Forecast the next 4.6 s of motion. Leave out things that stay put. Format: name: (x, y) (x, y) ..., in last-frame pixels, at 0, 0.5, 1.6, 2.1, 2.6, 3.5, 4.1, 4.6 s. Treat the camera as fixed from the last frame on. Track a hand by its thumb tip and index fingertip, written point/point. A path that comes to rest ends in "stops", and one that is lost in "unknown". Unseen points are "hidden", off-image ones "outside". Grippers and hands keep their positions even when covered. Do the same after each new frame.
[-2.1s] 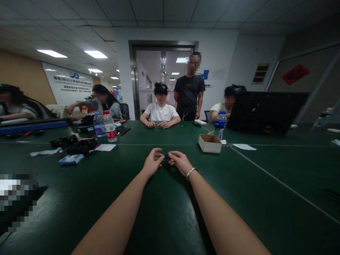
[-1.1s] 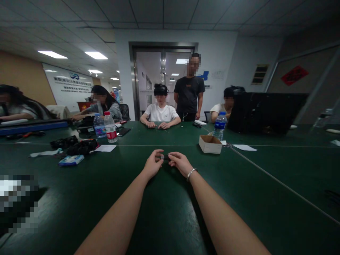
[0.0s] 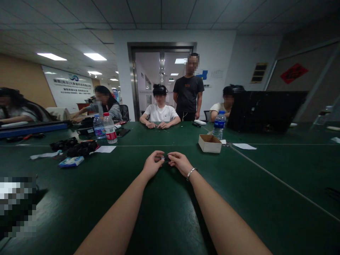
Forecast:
left hand: (164, 161)/(164, 154) (160, 153)/(163, 157) (163, 156)/(162, 152) stops

